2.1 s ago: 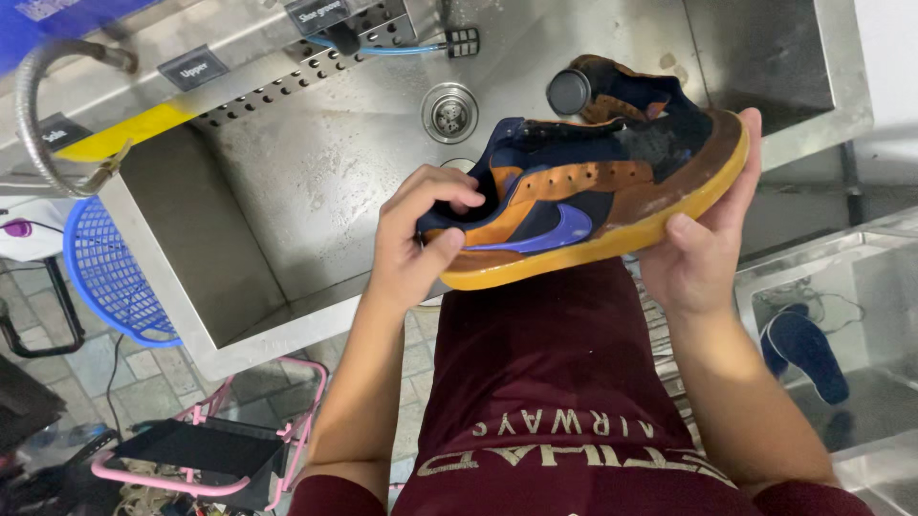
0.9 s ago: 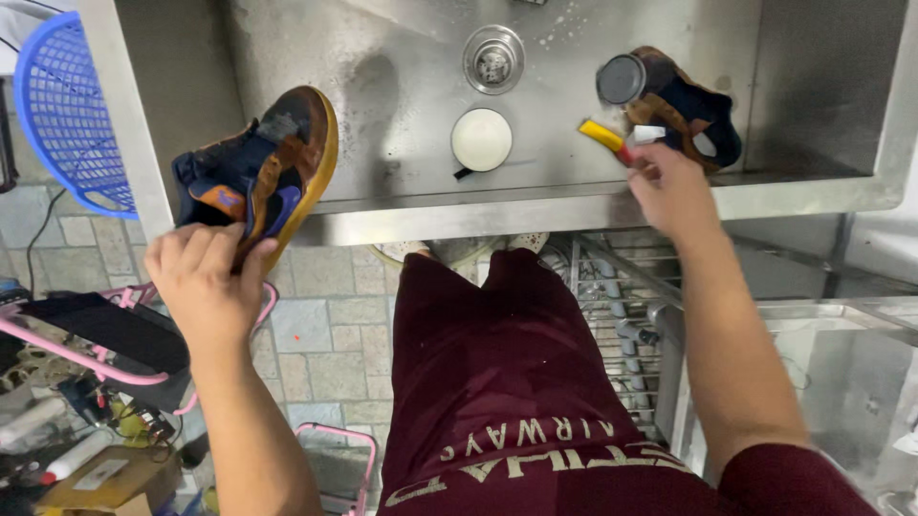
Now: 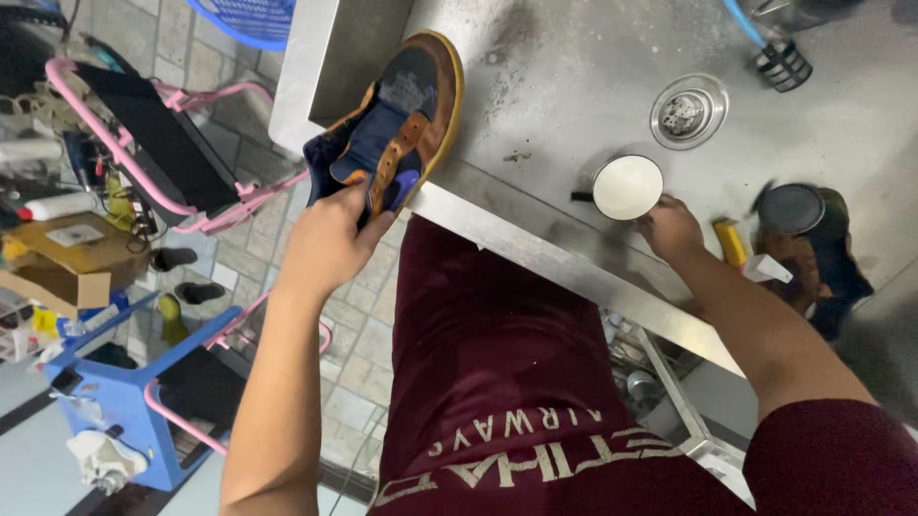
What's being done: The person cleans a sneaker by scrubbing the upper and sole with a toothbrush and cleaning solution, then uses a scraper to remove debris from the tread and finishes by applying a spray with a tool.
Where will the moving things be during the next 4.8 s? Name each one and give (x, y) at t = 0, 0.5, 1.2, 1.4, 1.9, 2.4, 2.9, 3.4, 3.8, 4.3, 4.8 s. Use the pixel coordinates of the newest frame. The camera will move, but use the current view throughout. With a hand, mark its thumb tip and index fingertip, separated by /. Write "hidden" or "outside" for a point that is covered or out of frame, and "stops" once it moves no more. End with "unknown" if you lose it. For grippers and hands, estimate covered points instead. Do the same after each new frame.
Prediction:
navy and orange sneaker with yellow sole: (390, 126) (411, 168) (443, 164) (396, 170) (418, 168) (421, 173) (432, 175) (445, 169) (445, 171) (413, 159) (417, 156)
white toothbrush with black bristles: (591, 198) (663, 256) (611, 248) (536, 239) (438, 224) (438, 211) (459, 154) (490, 105) (508, 106) (614, 203) (556, 203)
left hand: (390, 218)/(372, 197) (396, 232)/(399, 206) (423, 242)/(430, 215) (405, 237)/(414, 194) (429, 219)/(426, 180) (436, 226)/(440, 182) (450, 238)/(453, 195) (437, 233)/(392, 236) (392, 180)/(444, 155) (362, 139)/(414, 122) (391, 150)/(424, 128)
right hand: (639, 224)/(634, 210) (701, 277)/(683, 252) (644, 228)/(644, 215) (586, 219)/(586, 207) (505, 214)/(480, 185) (527, 199)/(496, 171) (536, 164)/(507, 132) (513, 132)/(520, 99) (512, 144)/(517, 110) (642, 206)/(645, 187) (616, 200)/(615, 172)

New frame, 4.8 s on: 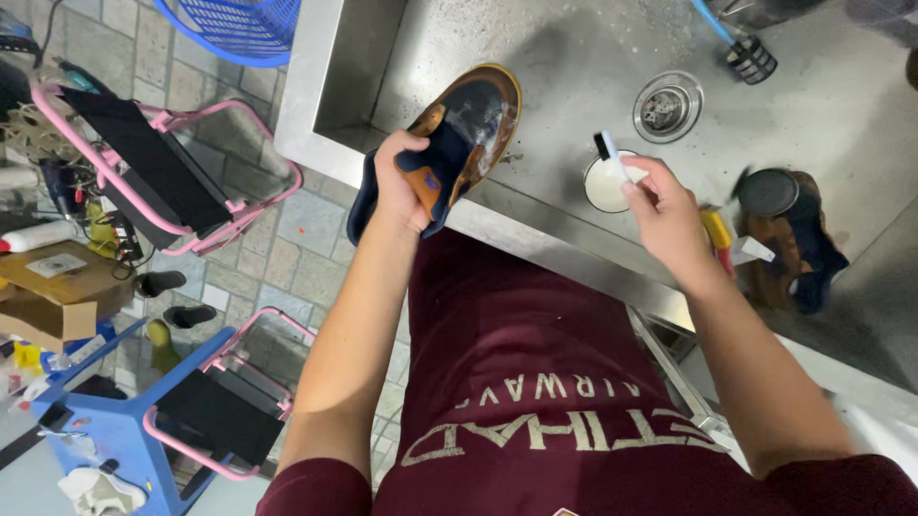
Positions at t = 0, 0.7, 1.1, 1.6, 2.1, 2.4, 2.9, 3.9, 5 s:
navy and orange sneaker with yellow sole: (445, 146) (463, 157) (465, 158) (452, 160) (424, 151) (431, 155) (430, 162) (396, 157) (428, 146)
white toothbrush with black bristles: (617, 163) (512, 128) (497, 151) (534, 133) (498, 113) (461, 140) (573, 103) (645, 99) (469, 112)
left hand: (421, 139)/(451, 121) (446, 152)/(481, 137) (446, 153)/(489, 138) (436, 166)/(469, 137) (484, 181)/(483, 145) (500, 173)/(497, 150) (490, 192)/(490, 140) (469, 183)/(448, 146) (482, 159)/(479, 153)
right hand: (627, 194)/(625, 168) (535, 159)/(523, 134) (520, 174)/(511, 152) (551, 158)/(542, 133) (520, 138)/(511, 119) (498, 155)/(488, 141) (587, 137)/(584, 118) (638, 112)/(647, 115) (498, 142)/(475, 114)

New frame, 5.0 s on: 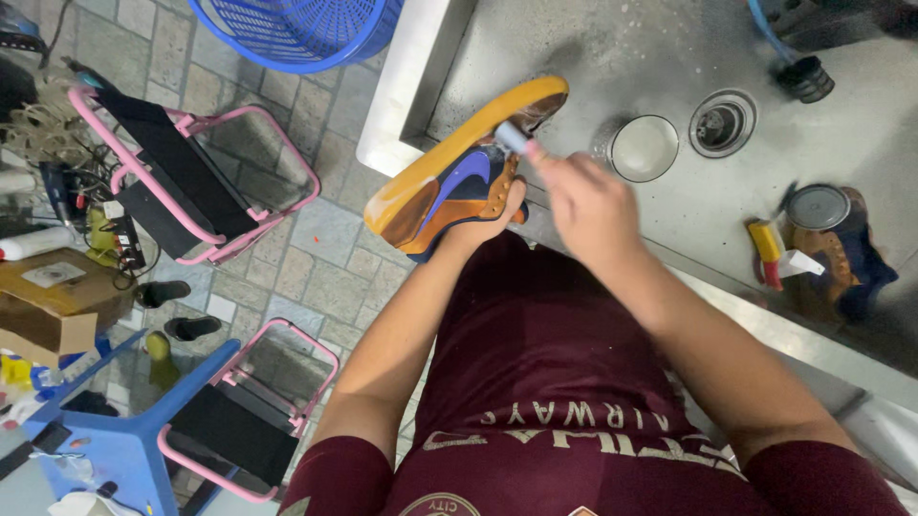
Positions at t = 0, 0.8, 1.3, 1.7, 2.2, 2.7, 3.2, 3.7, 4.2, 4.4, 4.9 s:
navy and orange sneaker with yellow sole: (463, 171) (470, 159) (471, 155) (450, 124) (439, 100) (469, 112) (467, 111) (468, 111) (477, 111) (474, 112) (469, 102)
white toothbrush with black bristles: (524, 146) (493, 149) (571, 101) (546, 77) (646, 125) (649, 101) (591, 76) (572, 70) (540, 82) (546, 131) (559, 108)
left hand: (519, 186)/(514, 179) (526, 182)/(521, 167) (513, 169)/(510, 139) (467, 151)/(480, 109) (440, 115)/(461, 78) (466, 71)/(504, 86) (453, 58)/(494, 71) (460, 95)/(491, 79) (467, 93)/(508, 74) (461, 92)/(499, 73) (443, 43)/(491, 55)
right hand: (550, 176)/(531, 149) (525, 184)/(507, 157) (581, 133)/(576, 108) (561, 105)/(554, 79) (659, 139)/(652, 117) (651, 126)/(653, 99) (596, 119)/(595, 83) (574, 111)/(563, 82) (561, 108)/(549, 77) (574, 153)/(561, 122) (569, 135)/(571, 110)

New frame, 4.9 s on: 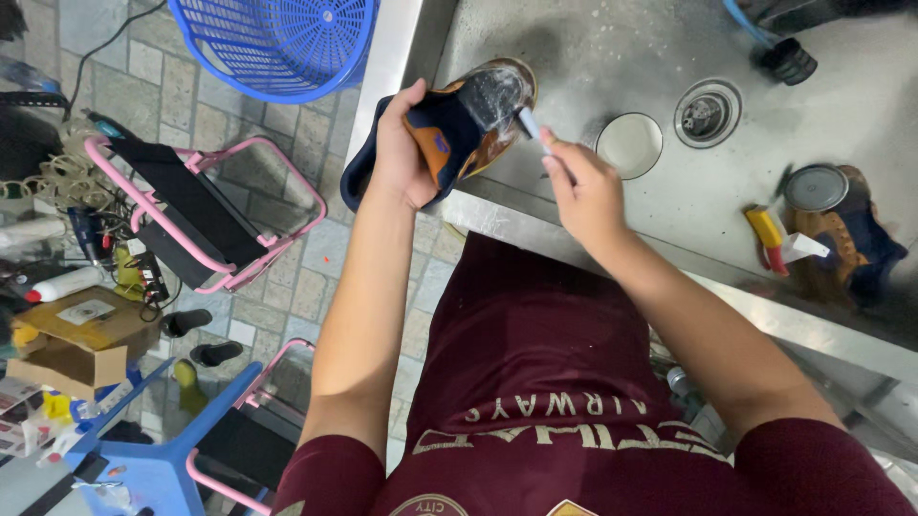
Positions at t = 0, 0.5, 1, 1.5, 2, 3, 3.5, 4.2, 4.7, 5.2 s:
navy and orange sneaker with yellow sole: (449, 132) (468, 124) (486, 141) (490, 125) (460, 127) (478, 117) (478, 124) (489, 117) (494, 126) (502, 121)
white toothbrush with black bristles: (536, 132) (491, 137) (527, 117) (511, 147) (641, 129) (470, 140) (503, 95) (487, 146) (556, 56) (549, 71)
left hand: (420, 79)/(467, 87) (455, 179)/(461, 148) (478, 190)/(488, 146) (479, 185)/(487, 135) (474, 198)/(457, 135) (489, 197)/(479, 127) (484, 203)/(478, 132) (494, 201)/(490, 145) (495, 209)/(497, 135) (496, 206)/(511, 141)
right hand: (549, 157)/(548, 133) (506, 176)/(502, 148) (531, 160)/(525, 137) (540, 176)/(531, 151) (651, 141)/(644, 126) (501, 156)/(478, 135) (524, 121)/(508, 97) (524, 159)/(501, 134) (568, 83)/(555, 61) (578, 89)/(561, 66)

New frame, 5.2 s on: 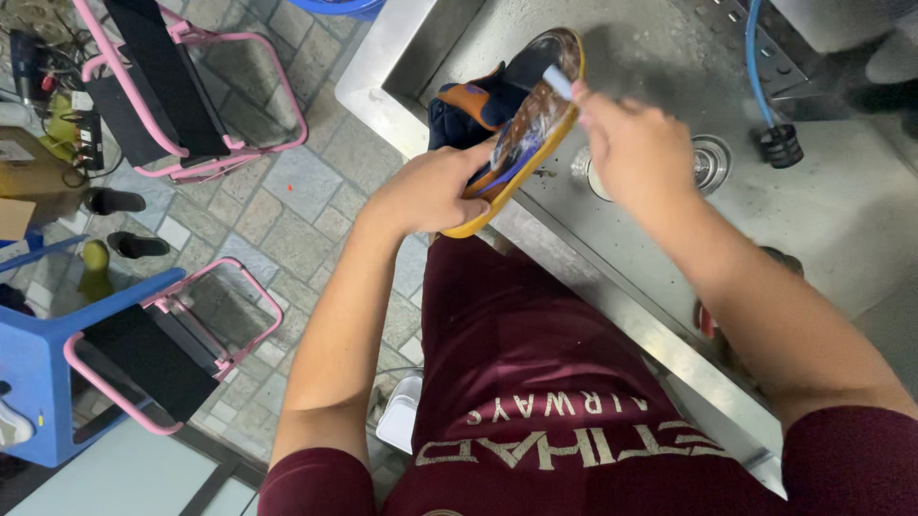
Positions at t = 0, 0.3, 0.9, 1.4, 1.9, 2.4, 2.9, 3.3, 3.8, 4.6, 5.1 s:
navy and orange sneaker with yellow sole: (511, 126) (518, 130) (490, 110) (492, 122) (508, 123) (496, 121) (502, 122) (503, 140) (505, 149) (534, 137) (540, 131)
white toothbrush with black bristles: (568, 90) (601, 72) (559, 97) (533, 159) (642, 171) (531, 164) (498, 180) (541, 141) (527, 152) (584, 120) (585, 145)
left hand: (481, 209)/(513, 148) (485, 221)/(518, 169) (497, 206)/(467, 143) (491, 228)/(477, 164) (481, 186)/(477, 162) (475, 141)/(468, 164) (479, 133)/(481, 157) (485, 130)/(483, 163) (476, 128)/(490, 154) (507, 109)/(530, 123) (497, 120)/(529, 106)
right hand: (590, 118)/(581, 89) (615, 102)/(610, 70) (570, 131)/(566, 97) (552, 186)/(535, 157) (649, 188)/(646, 176) (561, 161)/(564, 155) (522, 157)/(529, 147) (547, 138)/(550, 130) (546, 151)/(549, 141) (609, 132)/(622, 120) (599, 161)/(607, 166)

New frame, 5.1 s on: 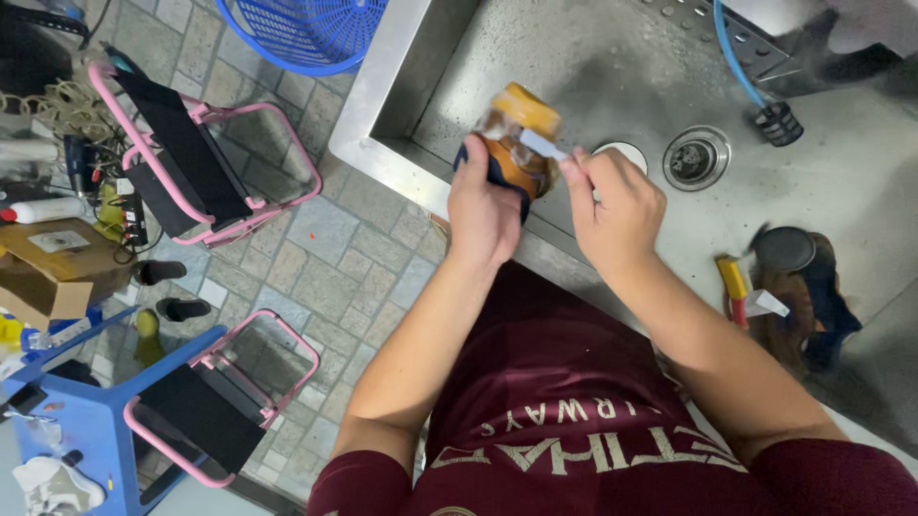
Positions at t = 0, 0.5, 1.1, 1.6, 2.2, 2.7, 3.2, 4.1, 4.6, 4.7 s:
navy and orange sneaker with yellow sole: (511, 143) (493, 142) (514, 167) (510, 160) (500, 136) (448, 115) (458, 119) (478, 153) (487, 151) (492, 151)
white toothbrush with black bristles: (552, 151) (553, 172) (528, 152) (623, 102) (592, 64) (620, 161) (545, 160) (494, 218) (568, 168) (569, 185)
left hand: (467, 141)/(497, 122) (445, 149)/(473, 126) (456, 160)/(496, 149) (428, 212)/(446, 184) (468, 180)/(430, 159) (420, 165)/(402, 128) (423, 166)/(410, 129) (427, 186)/(433, 157) (415, 182)/(452, 186) (420, 184)/(462, 190)
right hand: (568, 163)/(577, 167) (561, 170)/(570, 169) (548, 160)/(557, 159) (590, 132)/(602, 97) (567, 102)/(572, 67) (634, 190)/(632, 169) (563, 185)/(556, 166) (523, 227)/(512, 204) (565, 194)/(571, 173) (541, 224)/(570, 187)

